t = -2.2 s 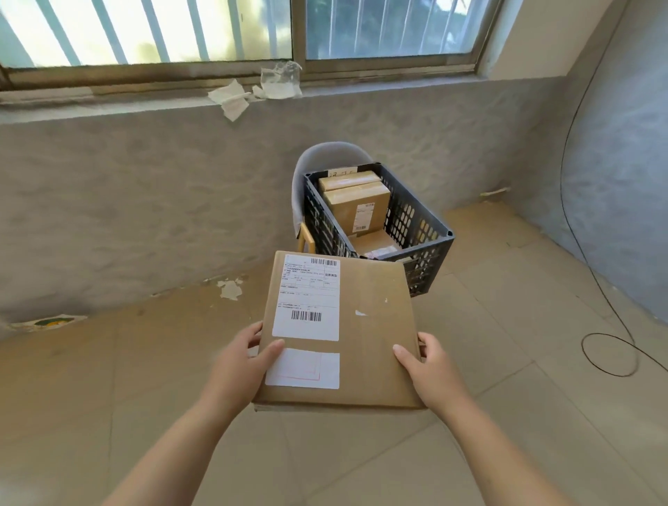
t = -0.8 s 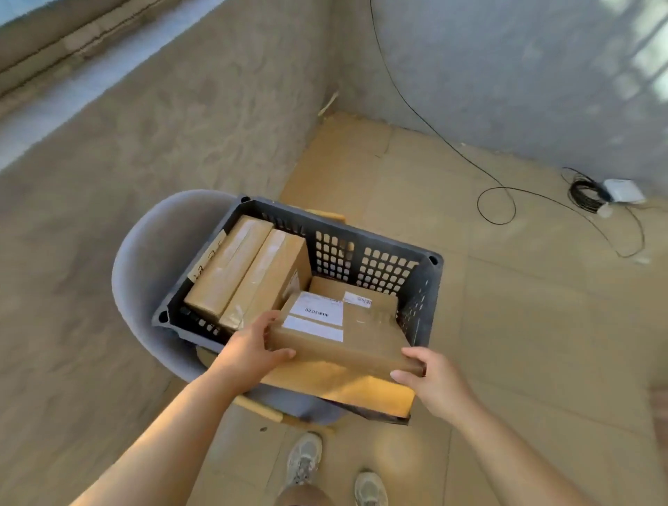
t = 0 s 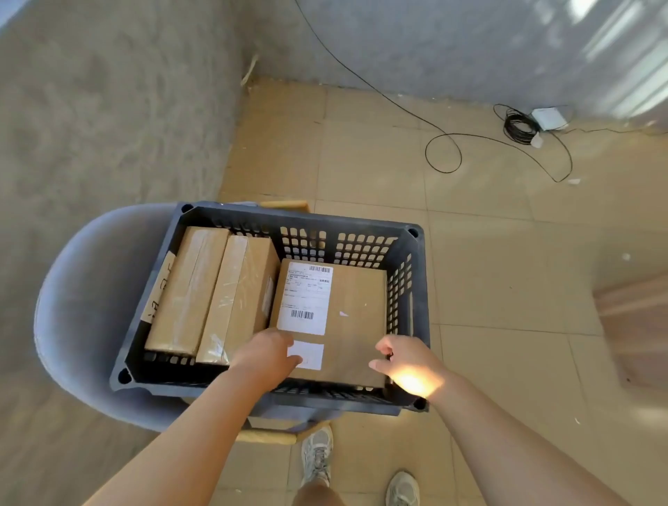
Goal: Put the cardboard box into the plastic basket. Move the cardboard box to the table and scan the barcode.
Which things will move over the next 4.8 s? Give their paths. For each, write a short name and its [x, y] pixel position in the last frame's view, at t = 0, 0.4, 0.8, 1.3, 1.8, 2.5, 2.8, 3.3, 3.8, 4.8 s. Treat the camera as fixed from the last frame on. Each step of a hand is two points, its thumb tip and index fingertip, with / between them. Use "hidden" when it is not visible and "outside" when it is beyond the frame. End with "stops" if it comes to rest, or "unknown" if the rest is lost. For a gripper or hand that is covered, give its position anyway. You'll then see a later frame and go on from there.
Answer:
left hand: [301, 353]/[293, 336] [420, 325]/[412, 305] [624, 387]/[602, 360] outside outside outside outside outside outside outside
right hand: [371, 359]/[377, 341] [488, 339]/[489, 321] outside outside outside outside outside outside outside outside

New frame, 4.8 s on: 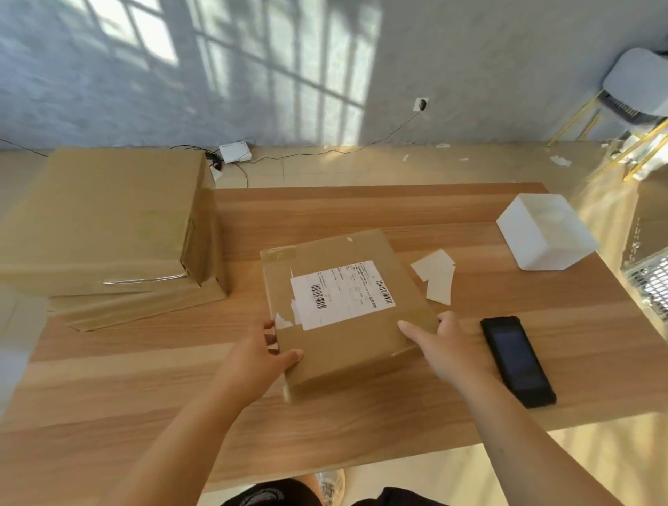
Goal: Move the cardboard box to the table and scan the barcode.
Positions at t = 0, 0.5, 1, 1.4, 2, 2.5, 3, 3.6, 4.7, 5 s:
cardboard box with shipping label and red sticker: [344, 305] [325, 323] [332, 313] [351, 302] stops
black handheld barcode scanner: [518, 361] [518, 361] [518, 361] [518, 361] [518, 360] [514, 360] [508, 324] [479, 346] [531, 347] [549, 347]
left hand: [302, 352]/[278, 322] [285, 323]/[270, 292] [296, 330]/[282, 292] [316, 336]/[301, 304] [431, 348]/[418, 325] [429, 354]/[417, 329] [371, 357]/[361, 334] [346, 358]/[310, 319] [389, 330]/[375, 312] [415, 308]/[400, 290]
right hand: [402, 321]/[423, 322] [378, 330]/[403, 300] [369, 314]/[401, 287] [391, 289]/[406, 264] [501, 346]/[524, 322] [487, 369]/[531, 342] [478, 341]/[506, 309] [472, 383]/[471, 330] [493, 365]/[528, 341] [508, 361]/[542, 347]

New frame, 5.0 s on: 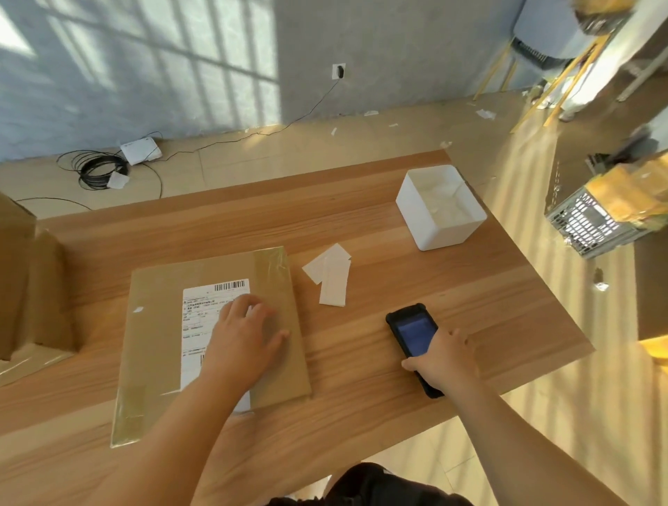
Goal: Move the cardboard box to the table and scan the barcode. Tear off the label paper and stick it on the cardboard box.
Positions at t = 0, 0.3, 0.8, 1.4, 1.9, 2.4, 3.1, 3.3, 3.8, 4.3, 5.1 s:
black handheld barcode scanner: [422, 348] [420, 335] stops
white sticker label: [335, 281] [335, 281] [335, 282] [343, 270] [356, 264] [326, 270] [255, 333] [247, 340] [246, 350] [226, 368] [216, 383]
left hand: [285, 329]/[270, 310] [287, 310]/[270, 283] [289, 301]/[270, 288] [286, 296]/[271, 288] [285, 297]/[270, 288] [276, 290]/[267, 276] [218, 336]/[221, 343] [204, 346]/[211, 350] [206, 355]/[212, 357] [216, 353]/[221, 357] [210, 355]/[218, 357]
right hand: [399, 359]/[436, 335] [396, 347]/[439, 318] [334, 284]/[361, 275] [336, 278]/[347, 264] [351, 269]/[358, 259] [326, 263]/[326, 258] [253, 320]/[262, 307] [244, 329]/[235, 327] [244, 338]/[229, 328] [223, 350]/[213, 350] [225, 355]/[212, 348]

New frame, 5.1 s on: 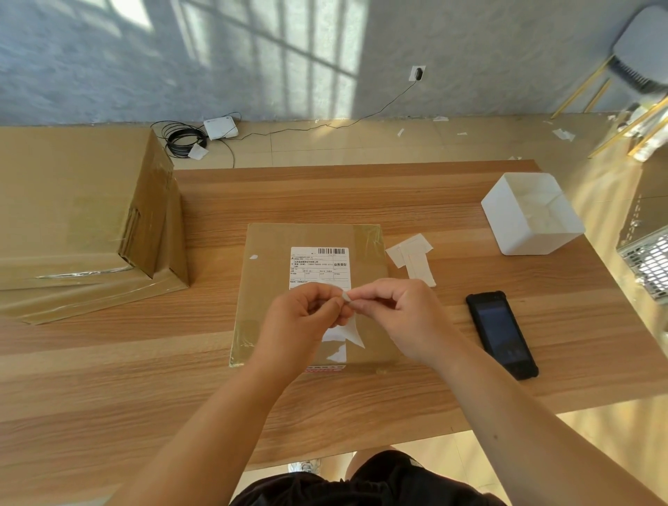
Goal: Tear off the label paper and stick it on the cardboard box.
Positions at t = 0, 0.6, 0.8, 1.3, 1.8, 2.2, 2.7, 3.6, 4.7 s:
white sticker label: [348, 323] [349, 329] [353, 328] [435, 280] [542, 249] [620, 238] [642, 243] [476, 279] [292, 275]
translucent label backing paper: hidden hidden hidden [374, 281] [457, 273] [580, 182] [571, 203] hidden hidden
left hand: [338, 300]/[350, 302] [346, 305]/[353, 311] [344, 306]/[352, 310] [330, 291]/[340, 294] [450, 253]/[444, 250] [573, 187]/[573, 188] [554, 223]/[558, 208] [443, 286]/[457, 280] [267, 270]/[263, 271]
right hand: [351, 303]/[341, 294] [350, 308]/[344, 304] [355, 298]/[347, 305] [462, 284]/[454, 282] [563, 261]/[558, 257] [623, 265]/[624, 252] [646, 272]/[643, 260] [474, 255]/[481, 237] [317, 273]/[325, 281]

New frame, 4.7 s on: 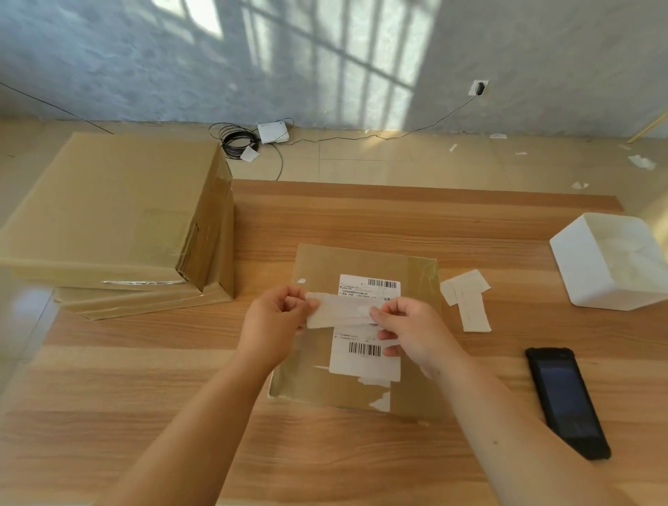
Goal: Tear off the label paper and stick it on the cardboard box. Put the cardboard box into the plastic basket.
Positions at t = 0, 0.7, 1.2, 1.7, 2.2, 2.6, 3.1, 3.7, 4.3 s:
cardboard box with shipping label and red sticker: [362, 330] [362, 330] [362, 330] [362, 330] [361, 329] [361, 333] [308, 399] outside outside
white sticker label: [342, 311] [329, 253] [330, 257] [330, 258] [327, 260] [323, 270] [218, 358] outside hidden
left hand: [316, 301]/[312, 302] [307, 247]/[298, 238] [307, 250]/[304, 243] [306, 255]/[303, 235] [297, 290]/[276, 270] [287, 349]/[290, 345] [212, 479]/[223, 462] outside unknown
right hand: [367, 310]/[376, 321] [350, 254]/[358, 265] [354, 260]/[363, 260] [350, 264]/[352, 244] [408, 302]/[436, 274] [421, 355]/[435, 350] [388, 397]/[401, 378] outside outside

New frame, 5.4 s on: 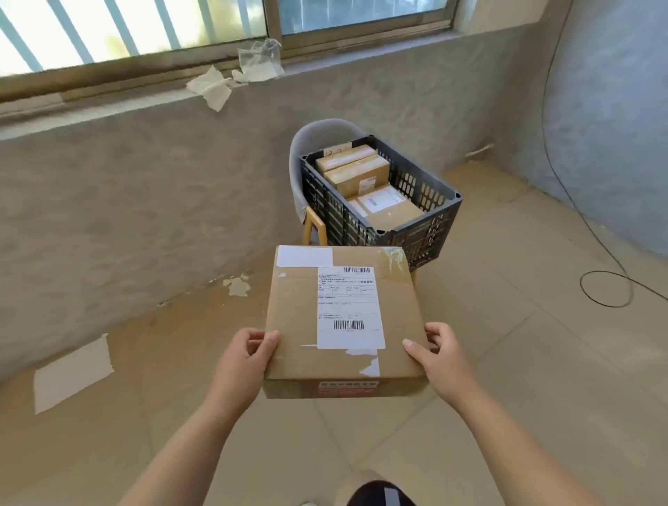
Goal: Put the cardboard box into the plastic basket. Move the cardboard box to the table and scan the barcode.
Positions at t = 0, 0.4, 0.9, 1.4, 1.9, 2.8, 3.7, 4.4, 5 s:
cardboard box with shipping label and red sticker: [344, 315] [347, 220] [359, 173] [374, 159] [375, 173] [378, 168] hidden hidden hidden
white sticker label: [305, 257] [324, 177] [354, 140] [378, 131] [383, 144] [391, 143] hidden hidden hidden
left hand: [274, 330]/[275, 336] [294, 228]/[297, 230] [317, 173]/[320, 172] [346, 162]/[348, 163] [341, 184]/[348, 178] [424, 244]/[425, 245] outside outside unknown
right hand: [402, 340]/[417, 326] [376, 259]/[397, 245] [371, 216]/[397, 204] [375, 201]/[396, 198] [372, 213]/[390, 221] [446, 295]/[461, 303] outside unknown

